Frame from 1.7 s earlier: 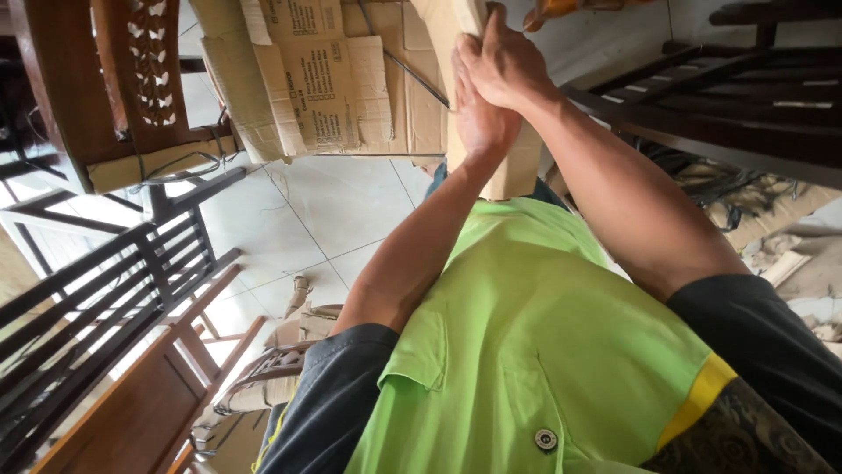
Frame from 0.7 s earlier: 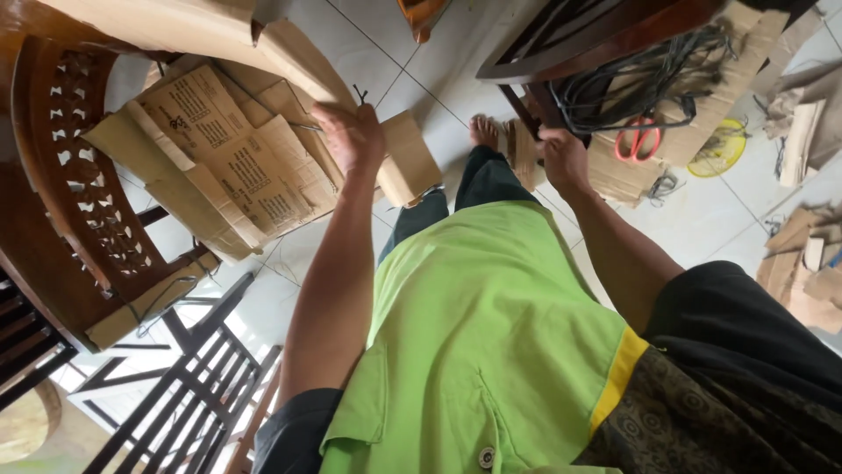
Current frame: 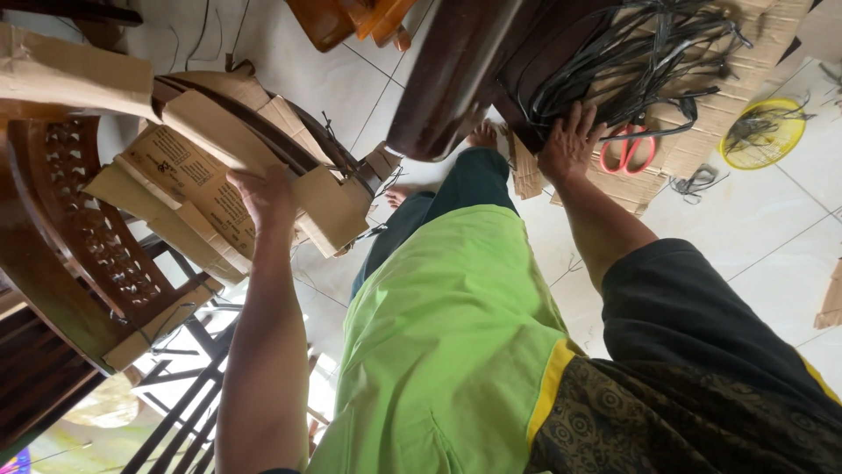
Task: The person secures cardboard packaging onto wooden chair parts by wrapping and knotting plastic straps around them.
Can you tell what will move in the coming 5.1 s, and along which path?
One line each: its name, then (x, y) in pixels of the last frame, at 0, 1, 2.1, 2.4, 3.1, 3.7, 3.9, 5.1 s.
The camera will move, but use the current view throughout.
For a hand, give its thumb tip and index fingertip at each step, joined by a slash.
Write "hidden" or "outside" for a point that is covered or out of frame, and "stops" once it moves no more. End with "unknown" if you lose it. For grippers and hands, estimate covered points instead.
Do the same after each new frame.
bundle of black plastic straps: (631, 63) (617, 81) outside (110, 268) (233, 192) (241, 188) stops
long curved cardboard sheet: (224, 132) (224, 130) (212, 135) (218, 130) (159, 152) (177, 142) (182, 139) (138, 129)
left hand: (281, 178)/(240, 162) (284, 171)/(241, 159) (310, 154)/(262, 156) (296, 157)/(275, 159) (213, 177)/(224, 174) (265, 173)/(235, 161) (262, 167)/(243, 158) (198, 195)/(209, 190)
right hand: (537, 153)/(560, 119) (543, 128)/(551, 126) outside/(24, 334) (112, 311)/(121, 309) (190, 170)/(188, 166) (237, 195)/(241, 189) (282, 193)/(272, 172) (110, 139)/(134, 141)

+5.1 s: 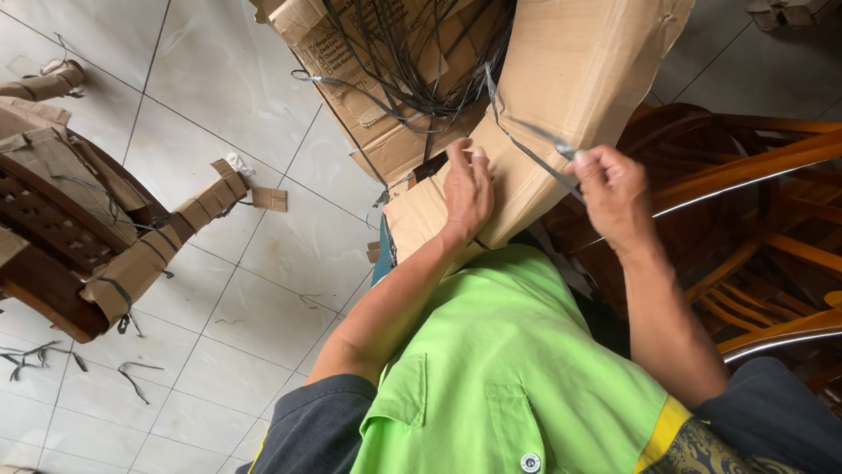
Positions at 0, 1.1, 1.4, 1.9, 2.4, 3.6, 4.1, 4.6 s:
gray-black plastic strap: (529, 142) (550, 110) (559, 112) (572, 119) (623, 132) (504, 170) (537, 162) (573, 132)
long curved cardboard sheet: (559, 112) (580, 68) (581, 76) (573, 91) (572, 97) (492, 48) (545, 55) (665, 37)
left hand: (477, 152)/(472, 142) (546, 127)/(542, 78) (536, 115)/(546, 80) (534, 93)/(529, 75) (535, 59)/(511, 65) (536, 54)/(538, 72) (548, 54)/(560, 64) (621, 122)/(650, 74)
right hand: (580, 155)/(568, 168) (574, 138)/(580, 142) (577, 134)/(581, 145) (594, 142)/(590, 135) (687, 163)/(674, 147) (562, 73)/(552, 85) (574, 73)/(574, 72) (623, 102)/(628, 102)

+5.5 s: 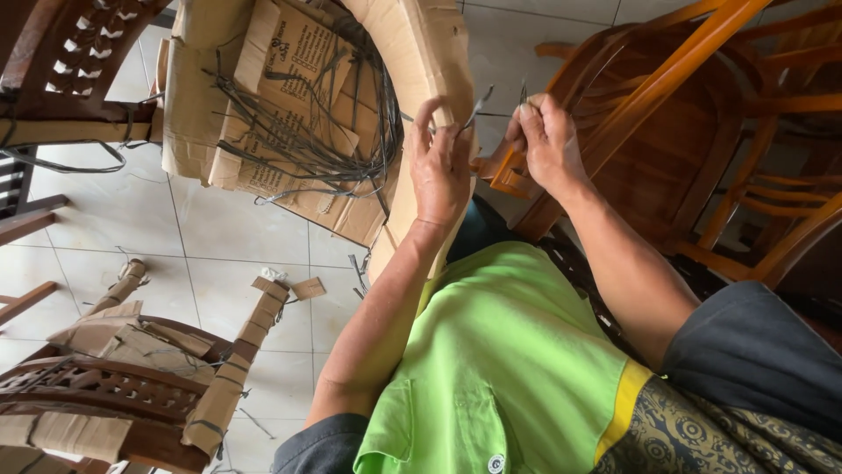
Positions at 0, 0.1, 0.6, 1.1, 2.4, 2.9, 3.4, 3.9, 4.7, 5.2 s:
gray-black plastic strap: (479, 111) (483, 116) (482, 127) (453, 125) (444, 124) (446, 121) (444, 123) (460, 140) stops
left hand: (469, 130)/(465, 130) (471, 126)/(471, 124) (471, 129)/(472, 126) (470, 138)/(468, 145) (468, 135)/(470, 144) (461, 122)/(464, 126) (445, 120)/(443, 103) (449, 141)/(456, 141) (465, 148)/(464, 133) (450, 148)/(450, 147)
right hand: (525, 106)/(515, 119) (523, 112)/(516, 126) (519, 132)/(515, 144) (464, 129)/(467, 141) (462, 131)/(462, 127) (490, 127)/(486, 130) (464, 135)/(450, 121) (474, 148)/(473, 158) (468, 131)/(477, 144) (474, 127)/(482, 137)

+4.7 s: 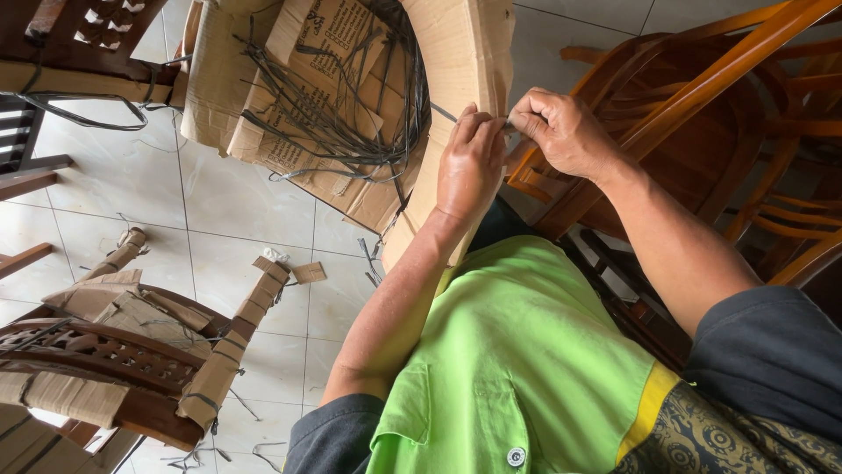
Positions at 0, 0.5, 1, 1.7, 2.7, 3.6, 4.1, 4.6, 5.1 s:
gray-black plastic strap: (500, 124) (497, 124) (490, 125) (479, 133) (495, 128) (507, 111) (511, 99) (499, 91) (500, 92)
left hand: (499, 136)/(500, 121) (485, 134)/(485, 134) (481, 146)/(483, 134) (470, 139)/(471, 135) (462, 115)/(465, 121) (485, 96)/(488, 110) (499, 104)/(501, 105) (504, 100)/(504, 116) (502, 94)/(495, 110)
right hand: (508, 118)/(515, 132) (514, 114)/(520, 126) (525, 112)/(523, 115) (501, 156)/(493, 146) (559, 149)/(551, 157) (596, 77)/(585, 97) (557, 78)/(543, 104) (536, 55)/(528, 48) (507, 91)/(517, 106)

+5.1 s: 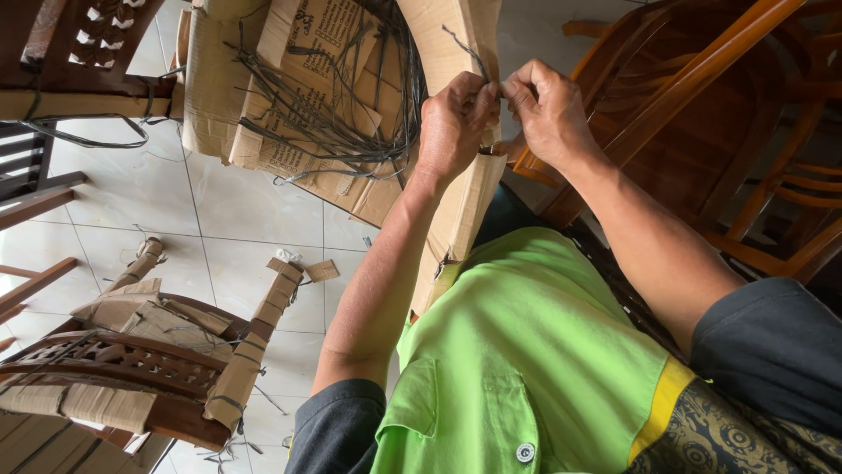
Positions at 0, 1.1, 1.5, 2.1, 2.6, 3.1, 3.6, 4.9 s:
gray-black plastic strap: (492, 84) (478, 88) (483, 99) (486, 103) (484, 102) (483, 108) (482, 94) (482, 94)
long curved cardboard sheet: (464, 76) (464, 76) (464, 76) (464, 76) (464, 76) (464, 76) (443, 139) (428, 196)
left hand: (494, 87)/(489, 104) (488, 111)/(471, 69) (473, 110)/(473, 77) (485, 116)/(482, 106) (480, 111)/(478, 120) (465, 119)/(468, 122) (439, 262)/(431, 228) (448, 290)/(424, 252)
right hand: (500, 82)/(511, 97) (492, 106)/(490, 100) (495, 110)/(493, 116) (488, 107)/(489, 111) (483, 100)/(494, 107) (510, 90)/(513, 101) (519, 134)/(521, 132) (440, 221)/(447, 195)

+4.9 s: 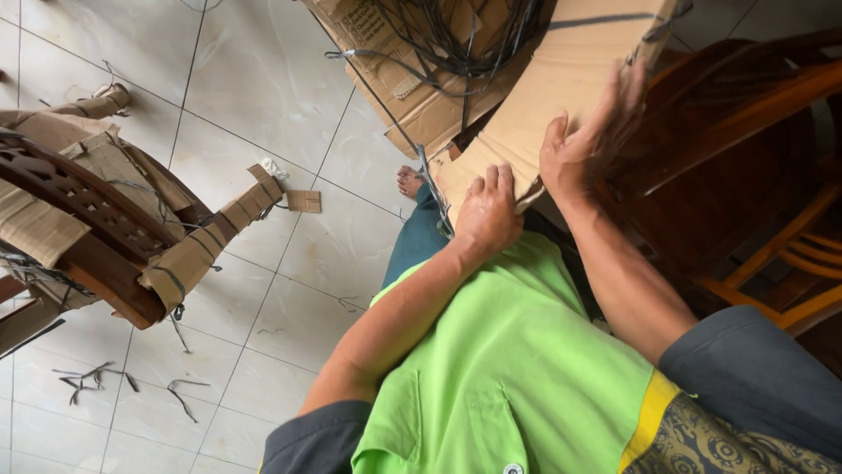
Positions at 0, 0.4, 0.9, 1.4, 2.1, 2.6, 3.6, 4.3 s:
gray-black plastic strap: hidden hidden (452, 72) (510, 148) (520, 203) (500, 218) (442, 245) (479, 218)
long curved cardboard sheet: (579, 72) (587, 33) (588, 25) (553, 104) (569, 118) (558, 119) (538, 140) (583, 115)
left hand: (513, 214)/(505, 163) (523, 228)/(505, 159) (524, 220)/(506, 162) (490, 179)/(460, 141) (505, 162)/(483, 159) (499, 131)/(473, 142) (503, 112)/(483, 127) (540, 165)/(519, 147)
right hand: (563, 117)/(618, 67) (493, 75)/(470, 80) (468, 88)/(473, 88) (523, 161)/(520, 147) (556, 224)/(561, 203) (552, 215)/(547, 210) (486, 220)/(492, 219) (477, 199)/(494, 190)

